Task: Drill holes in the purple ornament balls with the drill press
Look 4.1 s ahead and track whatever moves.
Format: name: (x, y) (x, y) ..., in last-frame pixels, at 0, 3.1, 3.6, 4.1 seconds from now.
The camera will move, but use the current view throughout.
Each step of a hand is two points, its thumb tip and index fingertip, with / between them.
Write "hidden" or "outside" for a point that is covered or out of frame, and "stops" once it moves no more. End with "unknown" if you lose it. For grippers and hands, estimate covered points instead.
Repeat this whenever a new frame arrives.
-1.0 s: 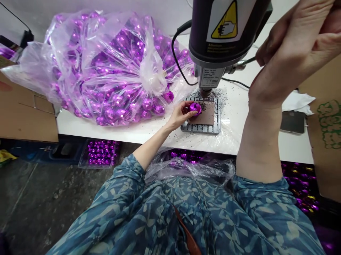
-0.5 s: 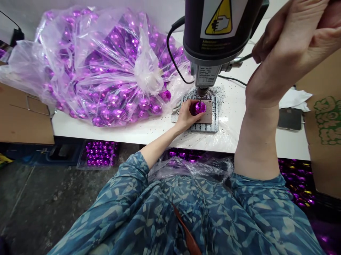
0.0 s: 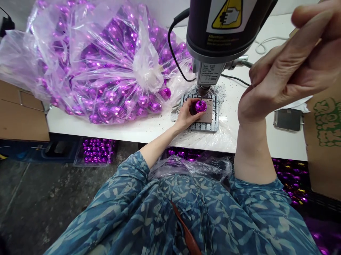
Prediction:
shiny purple ornament ball: (166, 93) (194, 104) (200, 107) (201, 106)
left hand: (206, 112)/(199, 101) (198, 109)/(193, 98) (201, 114)/(199, 101) (203, 114)/(199, 101)

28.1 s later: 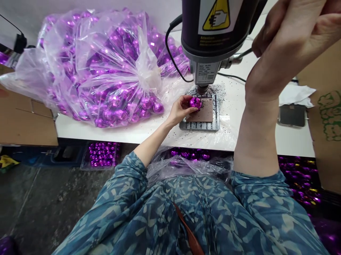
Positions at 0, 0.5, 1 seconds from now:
left hand: (198, 109)/(192, 98) (203, 114)/(198, 100) (204, 114)/(199, 101)

